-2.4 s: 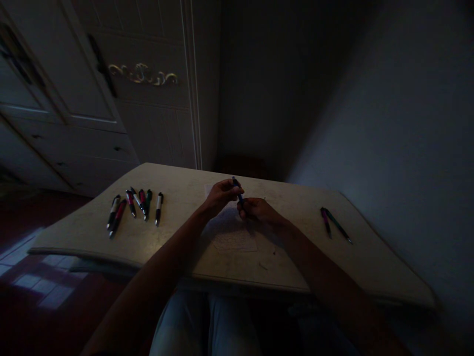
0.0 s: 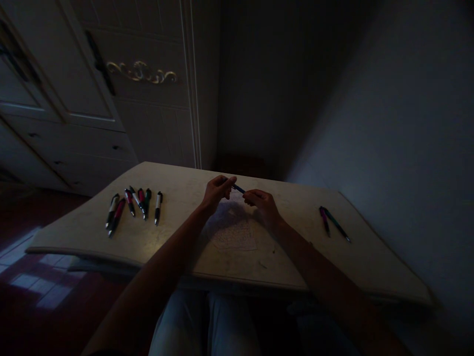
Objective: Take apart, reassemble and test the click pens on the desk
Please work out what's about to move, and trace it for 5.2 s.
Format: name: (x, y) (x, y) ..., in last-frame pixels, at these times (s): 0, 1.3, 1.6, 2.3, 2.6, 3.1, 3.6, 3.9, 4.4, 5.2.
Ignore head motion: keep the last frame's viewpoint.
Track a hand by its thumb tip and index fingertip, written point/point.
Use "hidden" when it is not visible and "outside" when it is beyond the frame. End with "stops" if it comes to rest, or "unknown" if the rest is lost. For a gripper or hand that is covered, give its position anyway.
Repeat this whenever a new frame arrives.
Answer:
black pen grip section: (248, 195) (250, 199) (254, 194) (252, 194) (257, 193) (259, 194) (263, 195) (263, 195) (267, 195) (270, 198)
thin pen ink refill: hidden hidden hidden hidden (245, 190) (249, 193) (252, 195) (253, 196) (254, 197) (255, 201)
left hand: (236, 177)/(230, 187) (238, 182)/(234, 179) (237, 179)/(230, 187) (234, 180)/(230, 182) (227, 175)/(224, 182) (229, 179)/(225, 183) (231, 183)/(228, 186) (231, 184)/(227, 188) (231, 185)/(228, 189) (233, 190)/(228, 193)
right hand: (244, 194)/(244, 198) (247, 192)/(244, 197) (244, 195)/(246, 193) (247, 193)/(247, 195) (247, 194)/(248, 193) (254, 196)/(252, 195) (257, 198)/(254, 197) (259, 198)/(255, 197) (262, 199)/(259, 197) (266, 203)/(262, 202)

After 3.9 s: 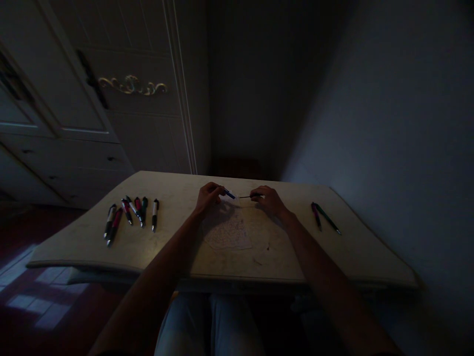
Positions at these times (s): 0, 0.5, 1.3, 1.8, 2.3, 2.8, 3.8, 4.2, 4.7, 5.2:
blue click pen barrel: (227, 193) (228, 194) (228, 197) (227, 198) (223, 193) (215, 193) hidden hidden (227, 198) (215, 196)
black pen grip section: (256, 196) (260, 195) (263, 198) (265, 199) (264, 200) (262, 201) (257, 205) (262, 203) (265, 195) (264, 192)
thin pen ink refill: (246, 197) (247, 198) (249, 202) (251, 205) (249, 206) (245, 207) stops
left hand: (224, 187)/(221, 191) (224, 189)/(221, 192) (226, 193)/(222, 196) (225, 193)/(221, 195) (219, 184)/(216, 185) (217, 191)/(218, 191) (238, 208)/(239, 210) (236, 206)/(238, 209) (234, 197)/(236, 193) (214, 187)/(216, 180)
right hand: (252, 199)/(249, 198) (256, 200)/(252, 198) (260, 204)/(256, 202) (262, 205)/(258, 203) (261, 205)/(257, 204) (259, 206)/(256, 206) (256, 208)/(249, 208) (261, 209)/(255, 208) (260, 199)/(258, 196) (256, 194)/(256, 193)

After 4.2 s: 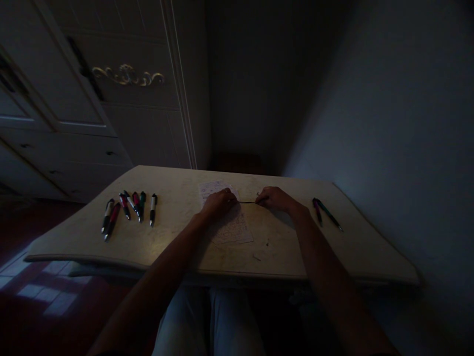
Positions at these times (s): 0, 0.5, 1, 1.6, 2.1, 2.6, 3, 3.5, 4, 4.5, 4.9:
blue click pen barrel: hidden (226, 193) (214, 191) (222, 193) (222, 200) (222, 200) (222, 200) (223, 202) (225, 200) (224, 193) (224, 194)
black pen grip section: (262, 199) (265, 190) (264, 188) (268, 188) (262, 199) stops
left hand: (235, 202)/(237, 205) (234, 192)/(235, 188) (213, 182)/(215, 174) (223, 182)/(222, 181) (224, 186)/(223, 188) (221, 182)/(223, 184) (217, 198)/(228, 194) (218, 205)/(226, 201) (221, 202)/(226, 199) (221, 195)/(224, 194) (220, 196)/(224, 194)
right hand: (260, 204)/(255, 204) (260, 194)/(257, 192) (256, 189)/(256, 188) (262, 185)/(263, 188) (262, 184)/(262, 192) (273, 181)/(269, 190) (268, 188)/(266, 194) (257, 203)/(255, 201) (259, 200)/(257, 202) (267, 193)/(267, 194) (262, 200)/(260, 193)

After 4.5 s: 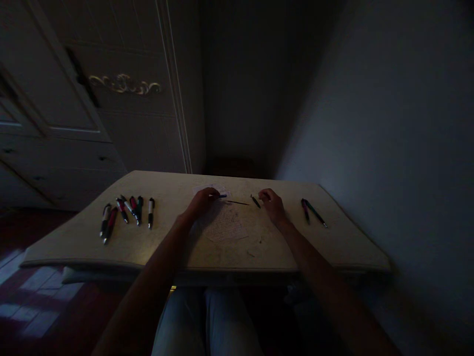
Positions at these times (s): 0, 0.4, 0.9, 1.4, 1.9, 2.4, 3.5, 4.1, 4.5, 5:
thin pen ink refill: (236, 203) (236, 203) (236, 203) (236, 203) (235, 203) (234, 202) (234, 198) (238, 194) (249, 191) (246, 194)
right hand: (260, 195)/(259, 195) (255, 201)/(253, 195) (252, 205)/(249, 200) (247, 206)/(246, 199) (244, 204)/(240, 199) (243, 204)/(239, 201) (240, 201)/(235, 198) (249, 195)/(242, 193) (258, 192)/(252, 192) (254, 195)/(249, 196)

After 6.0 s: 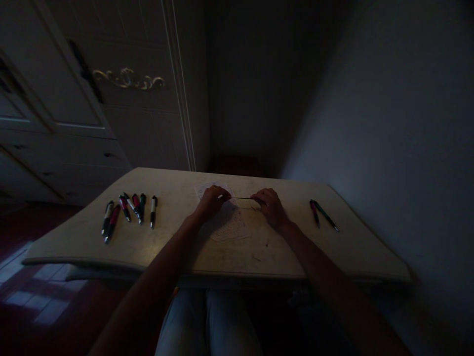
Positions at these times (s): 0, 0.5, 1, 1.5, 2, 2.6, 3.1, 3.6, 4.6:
blue click pen barrel: (221, 197) (223, 199) (207, 199) (207, 199) (216, 200) (217, 191) (223, 195) (225, 197) (236, 200)
thin pen ink refill: (246, 198) (246, 199) (247, 196) (246, 197) (255, 189) (255, 189) (247, 196) (246, 197) (245, 201)
left hand: (228, 197)/(230, 199) (231, 199)/(232, 200) (235, 197)/(235, 198) (237, 200)/(237, 192) (221, 203)/(220, 197) (226, 189)/(223, 190) (228, 200)/(227, 193) (230, 201)/(231, 197) (238, 203)/(242, 203)
right hand: (256, 198)/(249, 199) (256, 197)/(249, 198) (255, 195)/(251, 195) (253, 196)/(249, 195) (262, 191)/(259, 189) (262, 191)/(259, 189) (255, 194)/(252, 196) (254, 195)/(250, 197) (250, 197)/(247, 190)

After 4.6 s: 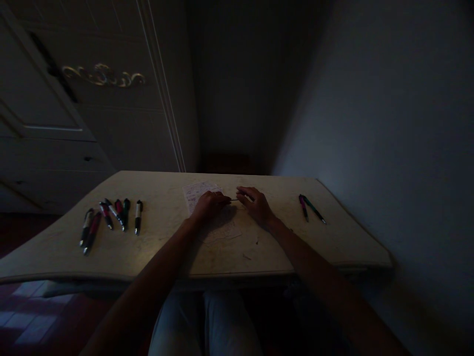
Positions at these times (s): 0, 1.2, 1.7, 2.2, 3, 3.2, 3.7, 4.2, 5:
black pen grip section: (251, 199) (251, 199) (251, 199) (251, 199) (251, 199) (252, 197) (255, 190) (248, 198) (239, 203)
left hand: (228, 203)/(232, 202) (228, 204)/(229, 198) (227, 204)/(229, 198) (233, 208)/(237, 198) (231, 201)/(231, 193) (225, 204)/(230, 192) (220, 206)/(231, 188) (224, 206)/(231, 187) (229, 208)/(235, 189)
right hand: (239, 195)/(236, 189) (242, 201)/(240, 201) (240, 203)/(238, 203) (236, 205)/(233, 205) (251, 190)/(252, 185) (249, 195)/(251, 191) (251, 192)/(250, 191) (246, 197)/(243, 197) (235, 206)/(230, 203)

